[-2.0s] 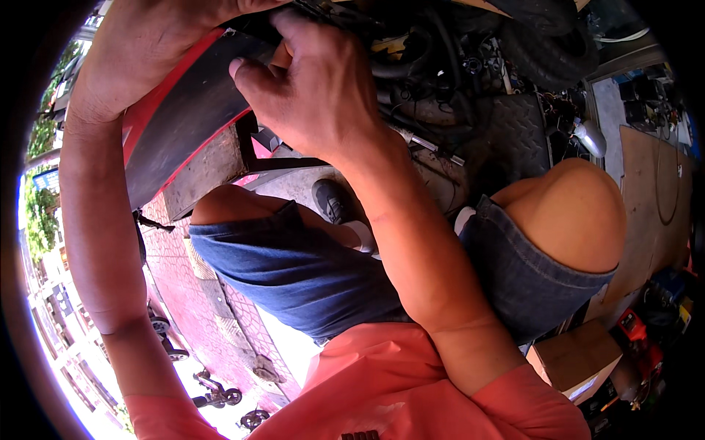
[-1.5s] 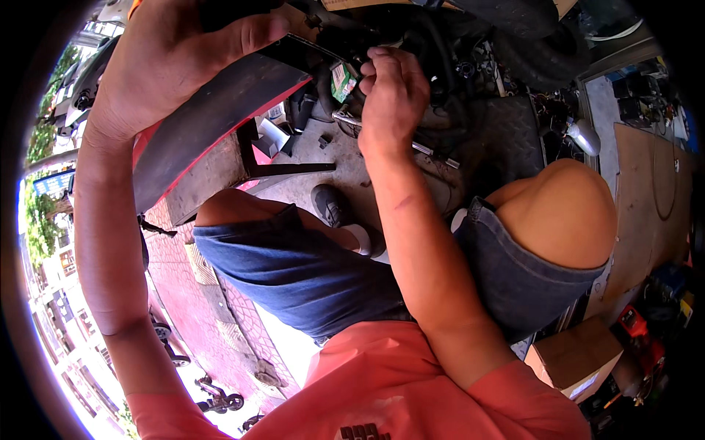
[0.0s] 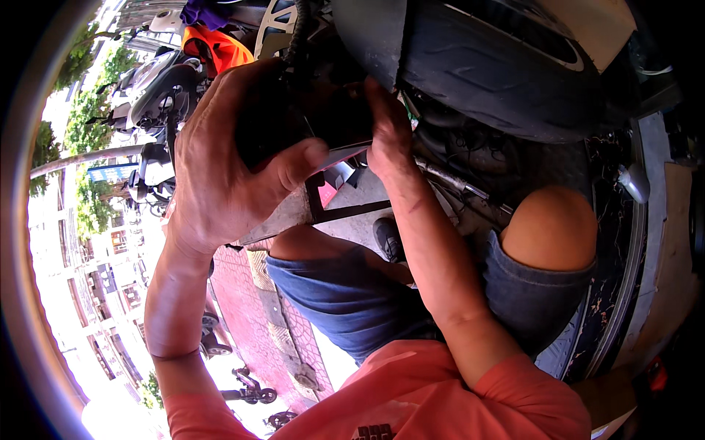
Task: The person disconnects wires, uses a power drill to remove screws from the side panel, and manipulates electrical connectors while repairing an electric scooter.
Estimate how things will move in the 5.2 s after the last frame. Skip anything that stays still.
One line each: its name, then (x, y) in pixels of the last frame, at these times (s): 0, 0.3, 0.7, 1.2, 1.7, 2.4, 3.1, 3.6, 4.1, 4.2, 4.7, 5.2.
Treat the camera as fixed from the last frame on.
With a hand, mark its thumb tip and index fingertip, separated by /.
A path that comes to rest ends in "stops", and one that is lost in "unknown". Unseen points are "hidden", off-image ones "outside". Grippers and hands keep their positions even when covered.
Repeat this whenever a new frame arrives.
black scooter deck end cover plate: (331, 115) (342, 111) (346, 115) (354, 109) (348, 111) (320, 109) (317, 115) (322, 114) (333, 121) (321, 121) (318, 126) (306, 120)
left hand: (322, 151)/(279, 65) (333, 128)/(282, 84) (317, 112)/(302, 80) (321, 108)/(307, 73) (319, 113)/(318, 57) (301, 86)/(302, 70) (276, 94)/(283, 76) (318, 46)/(307, 72) (321, 43)/(295, 56) (318, 48)/(299, 58) (311, 51)/(293, 69) (275, 116)/(274, 81)
right hand: (364, 84)/(358, 68) (371, 81)/(355, 76) (385, 75)/(351, 79) (396, 74)/(356, 73) (379, 77)/(358, 67) (322, 43)/(305, 51) (316, 57)/(297, 89) (296, 91)/(292, 75) (300, 94)/(291, 74) (290, 99)/(283, 78) (283, 101)/(287, 80) (299, 90)/(283, 55)

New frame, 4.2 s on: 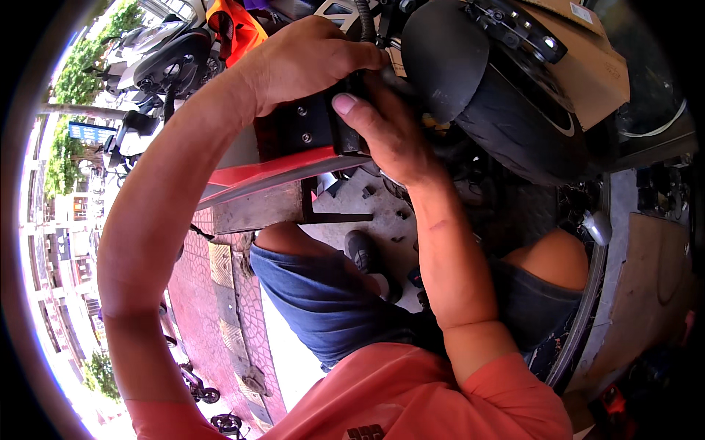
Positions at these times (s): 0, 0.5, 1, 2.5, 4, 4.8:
black scooter deck end cover plate: (355, 128) (348, 131) (347, 123) (354, 146) (374, 137) (356, 129)
left hand: (374, 65)/(348, 66) (361, 63)/(336, 73) (326, 112)/(323, 79) (366, 147)/(338, 84) (367, 125)/(354, 102) (336, 114)/(334, 102)
right hand: (339, 100)/(328, 79) (334, 101)/(331, 82) (359, 97)/(337, 59) (392, 101)/(372, 111) (411, 96)/(394, 104) (375, 68)/(364, 79)

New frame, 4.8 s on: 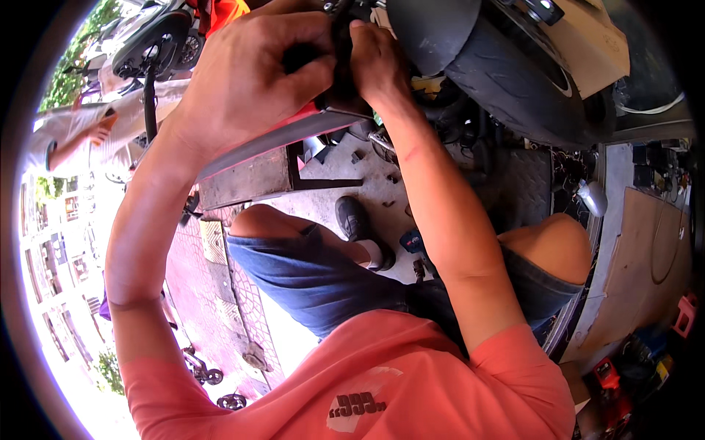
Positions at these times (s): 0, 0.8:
right hand: (364, 24)/(352, 37) (366, 44)/(370, 40)

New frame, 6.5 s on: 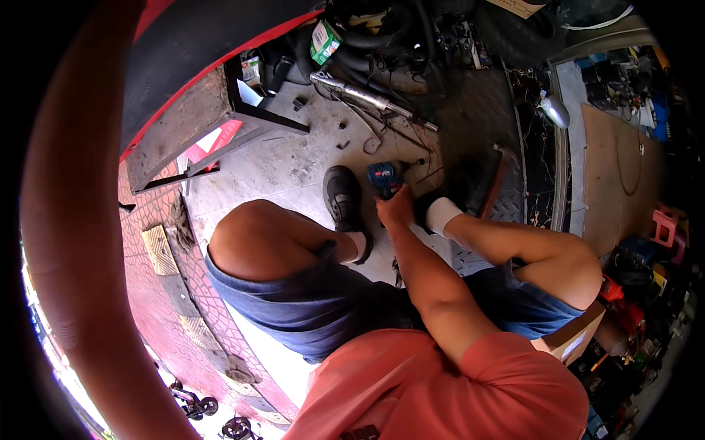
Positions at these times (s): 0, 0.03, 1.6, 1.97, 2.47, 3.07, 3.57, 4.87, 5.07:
blue cordless impact driver: (384, 179) (384, 179) (276, 119) (268, 113) (282, 100) (297, 97) (322, 94) stops
right hand: (380, 199)/(400, 187) (379, 198)/(399, 186) (308, 137)/(320, 93) (292, 136)/(308, 90) (304, 116)/(317, 75) (309, 109)/(321, 59) (309, 109)/(332, 60) (303, 97)/(315, 80) (305, 93)/(319, 77)

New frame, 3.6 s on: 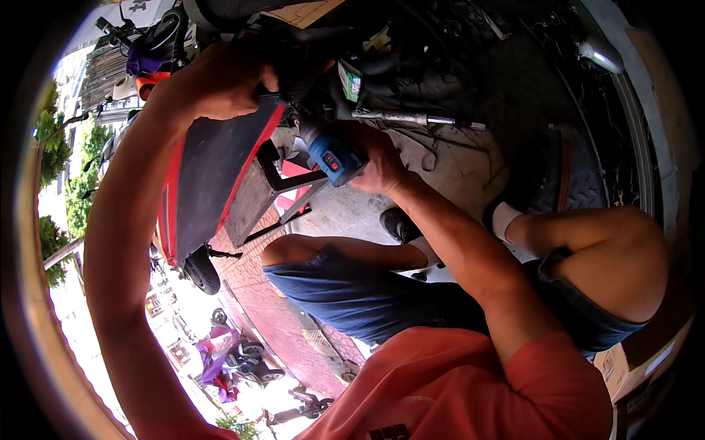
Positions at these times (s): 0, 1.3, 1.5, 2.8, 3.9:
blue cordless impact driver: (334, 153) (336, 150) (336, 150) (354, 147) (352, 144)
left hand: (244, 96)/(267, 83) (247, 94)/(265, 84) (250, 93)/(263, 84) (194, 129)/(189, 78) (194, 123)/(189, 95)
right hand: (331, 167)/(327, 123) (324, 159)/(326, 142) (322, 157)/(326, 140) (323, 154)/(335, 145) (325, 154)/(331, 145)

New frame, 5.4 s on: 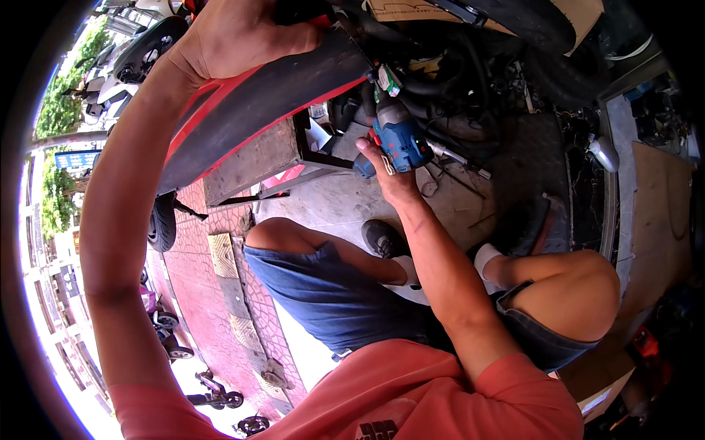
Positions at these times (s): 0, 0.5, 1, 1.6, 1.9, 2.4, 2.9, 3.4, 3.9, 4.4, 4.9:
blue cordless impact driver: (399, 136) (441, 146) (565, 253) (532, 237) (510, 223) (448, 195) (444, 202) (408, 204) (414, 128) (405, 128) (393, 138)
small black plastic corner cap: (401, 166) (401, 166) (399, 170) (398, 175) (413, 169) (374, 126) (369, 136) (365, 122) (352, 36) (345, 35) (337, 21)
left hand: (312, 38)/(328, 1) (310, 31)/outside (412, 172)/(410, 164) (396, 167)/(396, 174) (407, 159)/(410, 163) (360, 118)/(372, 114) (354, 127)/(360, 128) (348, 98)/(358, 108) (333, 42)/(343, 46) (335, 50)/(343, 47) (292, 51)/outside
right hand: (361, 140)/(369, 131) (403, 156)/(416, 146) (517, 236)/(529, 223) (484, 237)/(495, 219) (462, 227)/(474, 210) (404, 215)/(414, 207) (402, 226)/(414, 220) (404, 203)/(415, 179) (381, 145)/(389, 122) (371, 137)/(381, 115) (363, 132)/(376, 116)

